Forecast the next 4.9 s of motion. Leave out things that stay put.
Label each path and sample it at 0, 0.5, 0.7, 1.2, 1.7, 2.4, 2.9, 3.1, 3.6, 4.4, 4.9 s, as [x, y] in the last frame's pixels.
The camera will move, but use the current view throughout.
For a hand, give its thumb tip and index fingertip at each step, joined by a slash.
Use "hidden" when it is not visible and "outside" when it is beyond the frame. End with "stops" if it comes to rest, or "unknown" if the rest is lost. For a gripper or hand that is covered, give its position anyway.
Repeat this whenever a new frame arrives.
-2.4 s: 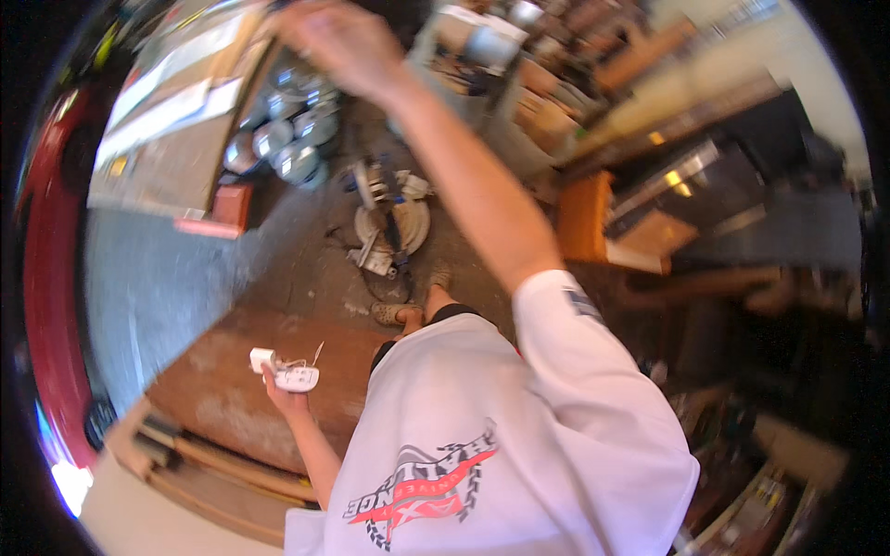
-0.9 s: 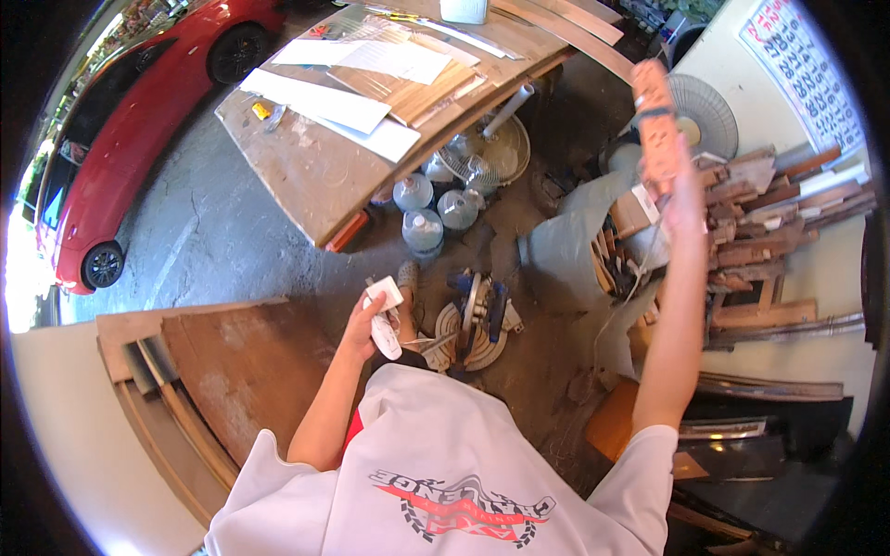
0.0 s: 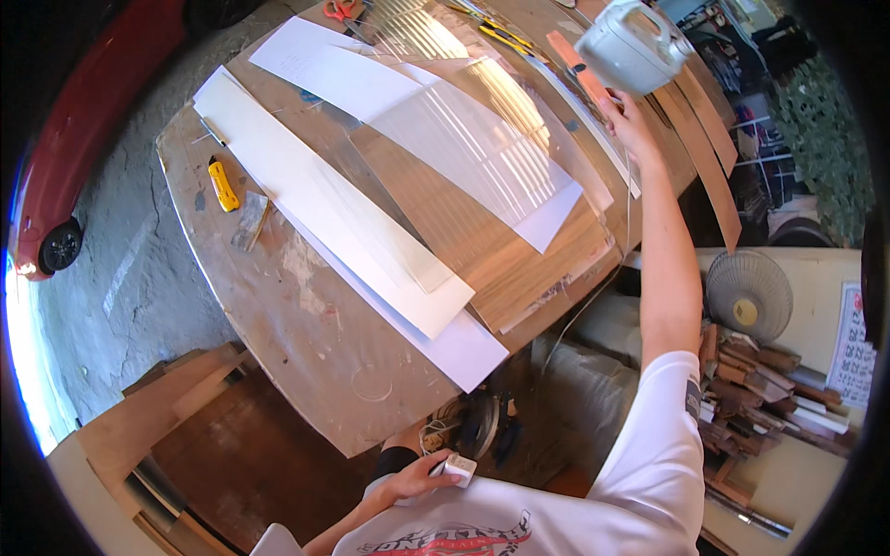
orange power strip: [580, 69] [537, 19] stops
small white LED lamp with cord and plug adapter: [451, 471] [459, 459] [485, 461] [561, 548] outside outside outside outside outside outside outside
left hand: [460, 480]/[462, 463] [466, 469]/[467, 452] [488, 470]/[490, 451] [567, 551]/[569, 540] outside outside outside outside outside outside outside
right hand: [601, 97]/[603, 94] [612, 130]/[608, 117] [642, 367]/[633, 356] outside/[567, 554] outside unknown

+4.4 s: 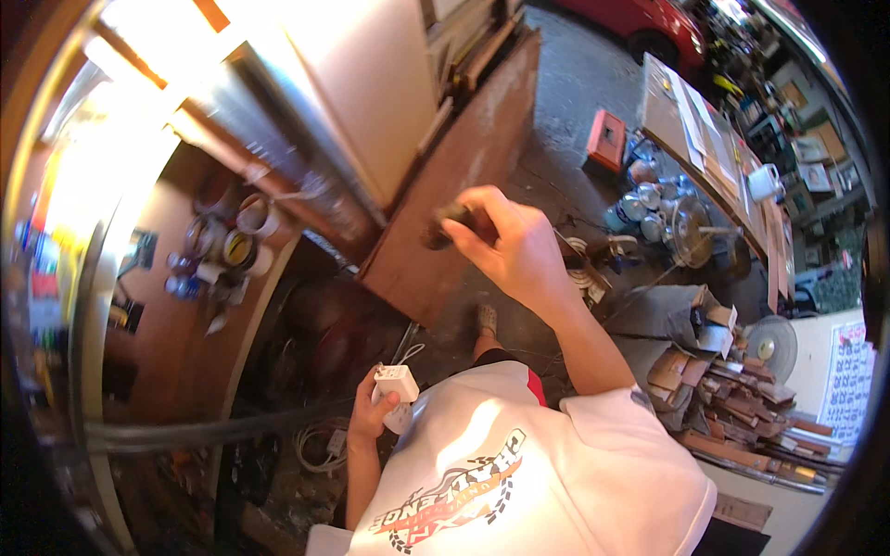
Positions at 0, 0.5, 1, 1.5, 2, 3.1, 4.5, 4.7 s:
small white LED lamp with cord and plug adapter: [396, 411] [538, 225] [564, 113] [582, 53] [609, 19] [665, 18] [748, 106] [755, 118]
small black bottle with needle tip: [453, 225] [638, 203] [635, 116] [636, 60] [634, 12] [681, 22] [749, 157] [745, 165]
left hand: [394, 394]/[389, 366] [547, 211]/[542, 205] [575, 102]/[570, 105] [590, 47]/[587, 49] [609, 14]/[610, 19] [665, 16]/[666, 22] [754, 109]/[753, 114] [759, 120]/[758, 125]
right hand: [444, 228]/[460, 199] [644, 203]/[649, 202] [643, 114]/[647, 115] [642, 59]/[645, 62] [643, 14]/[642, 14] [677, 21]/[682, 26] [747, 160]/[747, 160] [743, 168]/[743, 166]

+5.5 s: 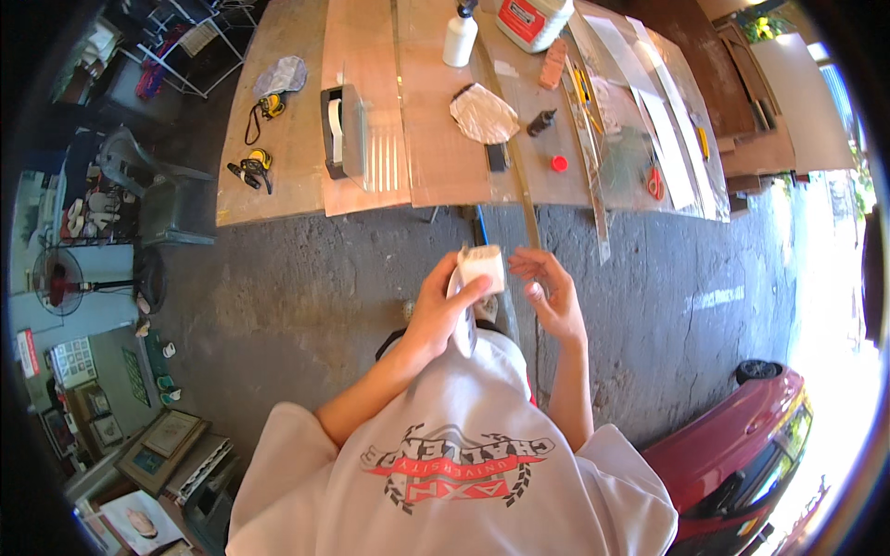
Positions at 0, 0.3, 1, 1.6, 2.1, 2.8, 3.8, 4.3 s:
small white LED lamp with cord and plug adapter: [463, 317] [488, 299] [490, 125] [562, 85] [573, 93] [561, 109] stops
left hand: [487, 280]/[484, 266] [524, 267]/[522, 248] [522, 75]/[539, 90] [586, 63]/[589, 68] [563, 84]/[559, 84] [555, 78]/[538, 66] [549, 52]/[557, 56] [545, 56]/[555, 58]
right hand: [519, 286]/[519, 251] [518, 281]/[529, 259] [719, 243]/[711, 224] [765, 381]/[765, 368] [803, 271]/[802, 260] [627, 75]/[627, 62] [585, 67]/[573, 54] [581, 68]/[570, 57]

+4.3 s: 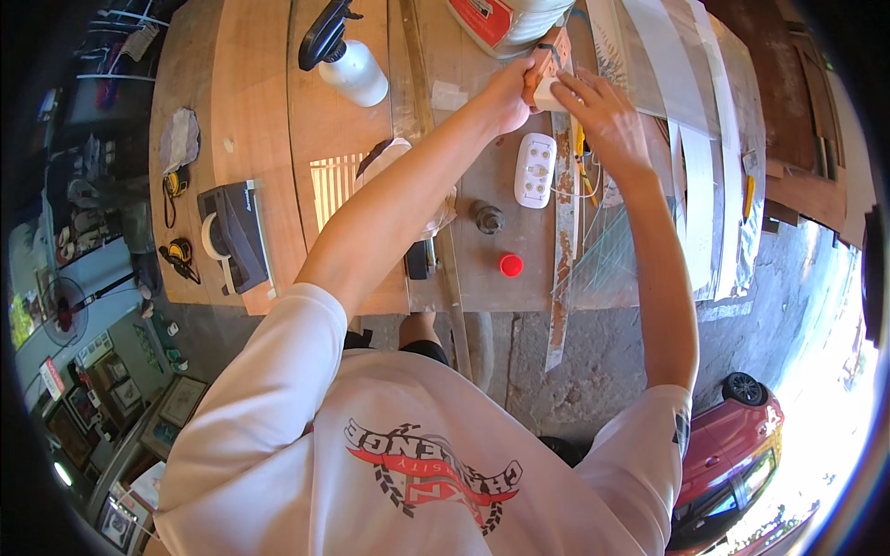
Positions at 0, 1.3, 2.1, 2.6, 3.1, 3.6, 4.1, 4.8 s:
orange power strip: [548, 63] [532, 72] stops
small white LED lamp with cord and plug adapter: [535, 170] [532, 158] [534, 152] [528, 160] [524, 154] [562, 172] [569, 176] [564, 170]
left hand: [529, 62]/[549, 65] [385, 277]/[390, 271] [383, 284]/[385, 278] [381, 283]/[383, 278] [374, 286]/[377, 283] [391, 281]/[396, 277] [498, 173]/[503, 163] [545, 140]/[536, 142]
right hand: [583, 107]/[564, 87] [518, 187]/[553, 169] [542, 186]/[549, 162] [545, 206]/[556, 190] [522, 171]/[544, 139] [587, 176]/[557, 158] [606, 176]/[559, 150] [640, 193]/[605, 177]

